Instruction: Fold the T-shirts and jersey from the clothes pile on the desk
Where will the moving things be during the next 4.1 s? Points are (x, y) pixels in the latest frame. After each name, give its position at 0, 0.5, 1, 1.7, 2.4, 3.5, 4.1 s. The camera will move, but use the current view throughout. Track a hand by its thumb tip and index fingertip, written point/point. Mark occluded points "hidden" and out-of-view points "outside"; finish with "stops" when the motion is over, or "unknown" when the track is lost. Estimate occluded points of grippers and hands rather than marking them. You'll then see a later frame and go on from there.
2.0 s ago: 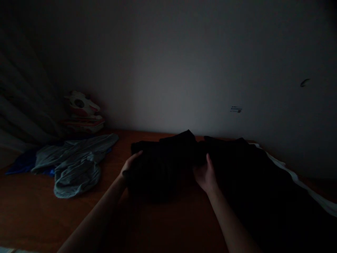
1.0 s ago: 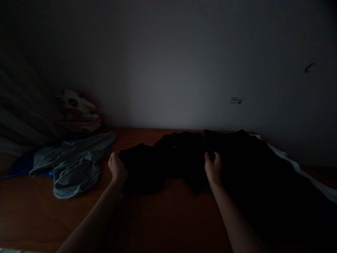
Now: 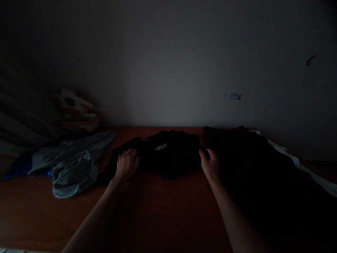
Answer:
black T-shirt with chest print: (162, 157) (161, 162) (162, 169) (162, 171) (153, 172) (158, 163) (166, 174)
left hand: (136, 157)/(139, 155) (142, 166)/(147, 164) (154, 166)/(153, 169) (157, 165)/(152, 161) (141, 161)/(147, 156) (153, 159)/(149, 157) (153, 170)/(157, 163)
right hand: (201, 150)/(201, 150) (191, 156)/(192, 155) (200, 149)/(201, 162) (185, 159)/(192, 153) (164, 184)/(162, 175) (189, 159)/(189, 157) (184, 160)/(187, 151)

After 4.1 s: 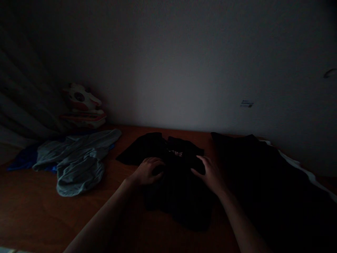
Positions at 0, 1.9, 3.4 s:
black T-shirt with chest print: (174, 179) (174, 195) (170, 191)
right hand: (193, 166)/(196, 157) (222, 208)/(225, 210) (212, 146)/(211, 142)

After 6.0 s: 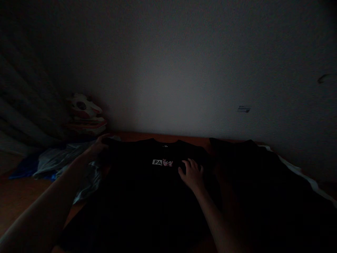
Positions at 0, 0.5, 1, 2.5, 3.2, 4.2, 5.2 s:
black T-shirt with chest print: (154, 193) (153, 192) (152, 196) (154, 196) (156, 197) (160, 195) (162, 205)
left hand: (107, 145)/(109, 137) (103, 145)/(103, 135) (115, 169)/(120, 161) (167, 171)/(166, 161) (169, 170)/(167, 160) (116, 215)/(118, 187) (100, 183)/(107, 173)
right hand: (181, 168)/(182, 162) (180, 168)/(181, 162) (180, 168)/(181, 161) (224, 163)/(228, 157) (206, 175)/(205, 167) (222, 199)/(215, 190) (243, 226)/(232, 208)

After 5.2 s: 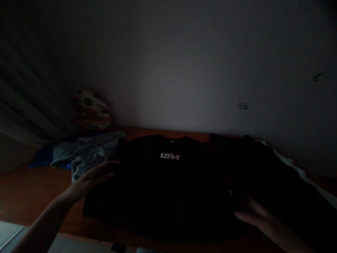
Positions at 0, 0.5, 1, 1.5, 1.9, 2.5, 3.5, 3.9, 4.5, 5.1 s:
left hand: (114, 167)/(117, 161) (117, 157)/(115, 158) (124, 152)/(119, 153) (141, 162)/(143, 160) (136, 169)/(143, 160) (126, 171)/(134, 165) (147, 138)/(151, 135) (150, 145)/(152, 142) (158, 151)/(155, 143) (160, 157)/(158, 149)
right hand: (236, 204)/(228, 191) (222, 188)/(218, 172) (164, 185)/(164, 173) (156, 180)/(158, 173) (162, 156)/(165, 153) (164, 158)/(165, 155) (166, 156)/(163, 154) (162, 159)/(160, 156) (163, 158)/(161, 156) (167, 156)/(167, 154)

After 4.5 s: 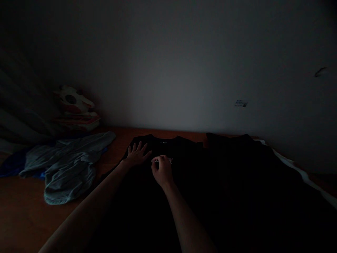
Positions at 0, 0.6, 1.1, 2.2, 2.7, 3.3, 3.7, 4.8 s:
left hand: (150, 154)/(147, 145) (152, 161)/(151, 152) (152, 161)/(151, 153) (151, 161)/(149, 151) (151, 161)/(149, 152) (151, 160)/(149, 151) (172, 155)/(171, 153) (199, 154)/(197, 148)
right hand: (155, 163)/(153, 161) (159, 161)/(159, 159) (212, 153)/(224, 154) (202, 182)/(203, 177) (212, 191)/(214, 197) (211, 180)/(205, 174) (210, 180)/(204, 176) (212, 184)/(206, 180)

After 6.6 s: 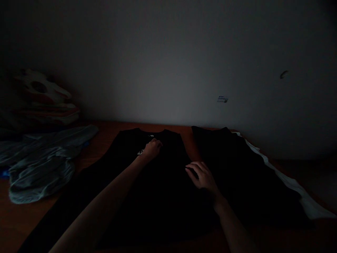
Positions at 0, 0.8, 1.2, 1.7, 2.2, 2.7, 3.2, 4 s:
black T-shirt with chest print: (143, 188) (141, 187) (141, 187) (141, 187) (141, 187) (143, 186) (143, 179) (145, 181)
left hand: (158, 147)/(161, 146) (146, 160)/(151, 152) (135, 163)/(134, 151) (139, 160)/(137, 150) (104, 175)/(105, 162) (83, 182)/(84, 179) (72, 156)/(71, 145) (53, 200)/(61, 189)
right hand: (187, 170)/(185, 169) (186, 172)/(185, 172) (178, 160)/(180, 165) (167, 164)/(170, 153) (191, 185)/(189, 176) (207, 180)/(207, 174) (212, 163)/(214, 160) (209, 194)/(205, 191)

